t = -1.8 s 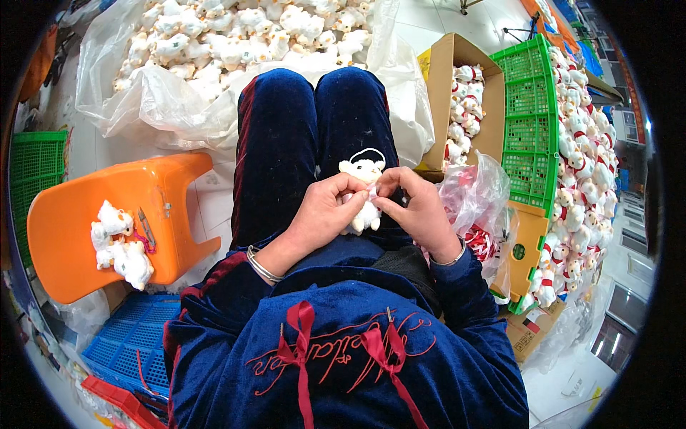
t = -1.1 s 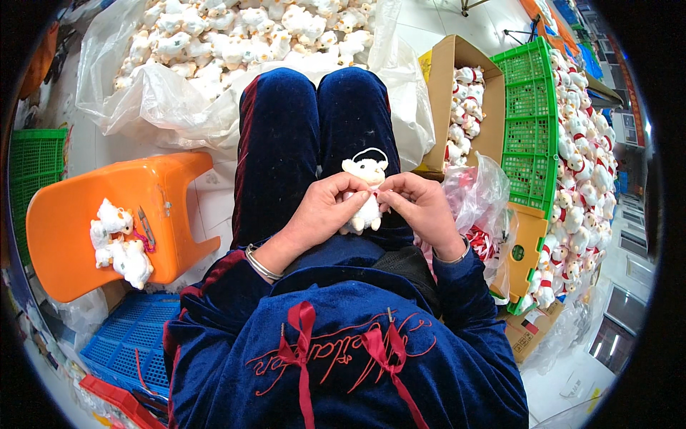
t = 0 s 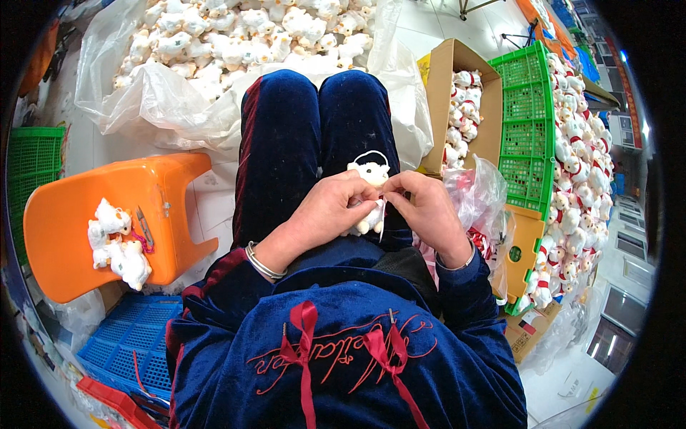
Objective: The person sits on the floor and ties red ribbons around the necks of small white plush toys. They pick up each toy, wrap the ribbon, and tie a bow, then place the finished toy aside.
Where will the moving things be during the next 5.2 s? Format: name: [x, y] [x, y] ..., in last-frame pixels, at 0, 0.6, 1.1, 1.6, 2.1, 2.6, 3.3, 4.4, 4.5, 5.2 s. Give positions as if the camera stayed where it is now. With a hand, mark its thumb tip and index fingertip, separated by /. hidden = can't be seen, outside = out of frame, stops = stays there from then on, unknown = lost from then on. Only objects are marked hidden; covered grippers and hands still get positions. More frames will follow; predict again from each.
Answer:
right hand: [388, 195]/[389, 190] [382, 194]/[383, 189] [383, 193]/[383, 190] [374, 194]/[381, 192] [377, 190]/[379, 186] [378, 185]/[383, 184] [378, 199]/[376, 195] [375, 204]/[377, 197] [375, 204]/[378, 197] [372, 206]/[373, 194]

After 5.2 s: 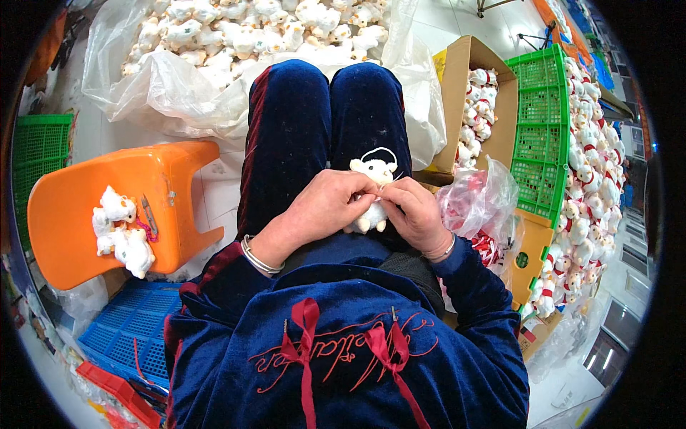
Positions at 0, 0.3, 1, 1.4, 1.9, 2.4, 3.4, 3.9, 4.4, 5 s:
left hand: [370, 198]/[370, 194] [371, 199]/[372, 195] [373, 200]/[374, 193] [374, 202]/[373, 196] [375, 196]/[374, 191] [376, 204]/[374, 198] [368, 205]/[370, 194] [354, 203]/[350, 192] [358, 191]/[351, 199] [366, 192]/[359, 194]
right hand: [381, 204]/[382, 192] [384, 206]/[386, 195] [382, 201]/[385, 194] [382, 204]/[384, 197] [384, 203]/[385, 195] [381, 207]/[385, 198] [378, 208]/[381, 200] [390, 202]/[393, 195] [398, 202]/[399, 193] [399, 199]/[401, 185]

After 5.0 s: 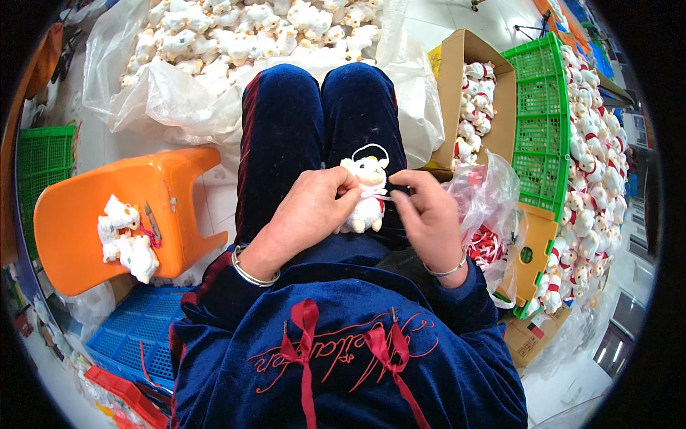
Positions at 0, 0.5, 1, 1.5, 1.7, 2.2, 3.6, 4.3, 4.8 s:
left hand: [360, 192]/[354, 194] [366, 200]/[356, 196] [363, 190]/[353, 197] [366, 195]/[355, 199] [362, 194]/[351, 199] [365, 197]/[349, 192] [362, 191]/[359, 197] [365, 195]/[362, 201] [375, 201]/[360, 199]
right hand: [393, 197]/[395, 184] [383, 202]/[385, 200] [382, 224]/[380, 217] [378, 203]/[383, 204] [383, 195]/[382, 202] [378, 193]/[375, 203] [372, 214]/[368, 213] [403, 201]/[401, 200] [386, 199]/[385, 206]

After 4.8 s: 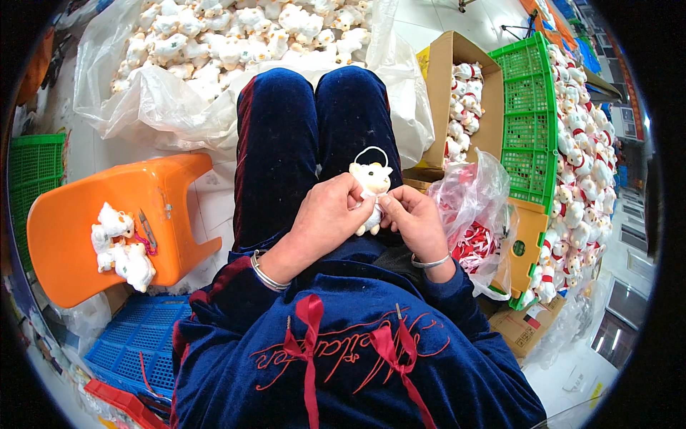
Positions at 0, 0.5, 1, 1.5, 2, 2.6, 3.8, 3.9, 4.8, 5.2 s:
white plush toy with hanging loop: [369, 195] [366, 196] [366, 195] [367, 199] [364, 198] [362, 197] [362, 171] stops
red and white ribbon: [372, 197] [368, 200] [368, 199] [369, 204] [365, 201] [363, 204] [365, 181] stops
left hand: [372, 200]/[357, 199] [366, 202]/[350, 199] [366, 199]/[353, 203] [362, 200]/[358, 200] [355, 201]/[352, 203] [359, 202]/[342, 200] [338, 183]/[341, 149] [349, 188]/[354, 163] [354, 172]/[348, 181] [351, 166]/[348, 184]
right hand: [382, 198]/[381, 206] [377, 196]/[375, 202] [375, 198]/[376, 202] [381, 197]/[381, 207] [377, 197]/[375, 206] [370, 199]/[371, 208] [366, 183]/[366, 147] stops

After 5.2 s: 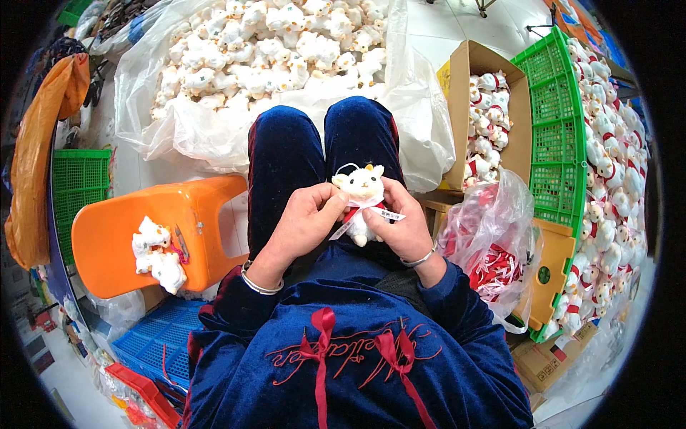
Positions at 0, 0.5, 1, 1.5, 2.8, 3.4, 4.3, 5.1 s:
white plush toy with hanging loop: [362, 202] [365, 201] [365, 200] [365, 199] [364, 201] [364, 200] [371, 195] [511, 121]
red and white ribbon: [362, 208] [364, 210] [366, 204] [368, 203] [361, 203] [362, 202] [378, 194] [500, 122]
left hand: [346, 195]/[346, 212] [349, 201]/[348, 209] [350, 212]/[352, 203] [355, 209]/[356, 197] [351, 185]/[350, 203] [353, 191]/[355, 198] [361, 193]/[354, 196] [336, 171]/[342, 174]
right hand: [363, 212]/[368, 179] [361, 215]/[374, 178] [362, 211]/[373, 176] [363, 209]/[372, 177] [363, 205]/[369, 180] [363, 205]/[368, 177] [420, 165]/[388, 170] [552, 151]/[566, 147]

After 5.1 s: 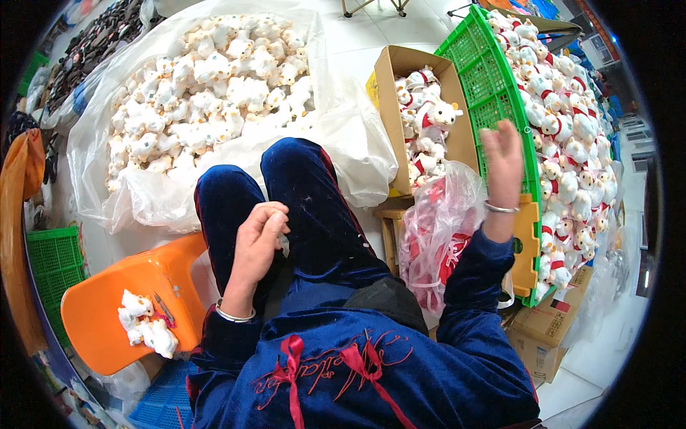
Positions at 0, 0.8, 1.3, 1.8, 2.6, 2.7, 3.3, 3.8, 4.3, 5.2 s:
first pair of white plush toys: [154, 336] [154, 336] [162, 337] [159, 332] [140, 318] [202, 291] [272, 286] stops
second pair of white plush toys: [134, 308] [134, 308] [134, 308] [134, 308] [134, 308] [134, 308] [138, 315] [149, 300] [97, 320] [267, 226]
left hand: [280, 215]/[287, 216] [254, 218]/[253, 223] [159, 327]/[140, 338] [179, 327]/[149, 336] [173, 325]/[141, 316] [235, 318]/[206, 289] [133, 288]/[111, 303] [146, 283]/[138, 290] [96, 317]/[75, 304] [316, 275]/[296, 222]
right hand: [484, 131]/[500, 121] [335, 215]/[346, 171] [333, 186]/[350, 153] [324, 176]/[341, 145] [316, 172]/[330, 144] [320, 169]/[333, 147] [327, 174]/[338, 151] [332, 172]/[342, 149] [324, 173]/[334, 149] [337, 218]/[325, 201]

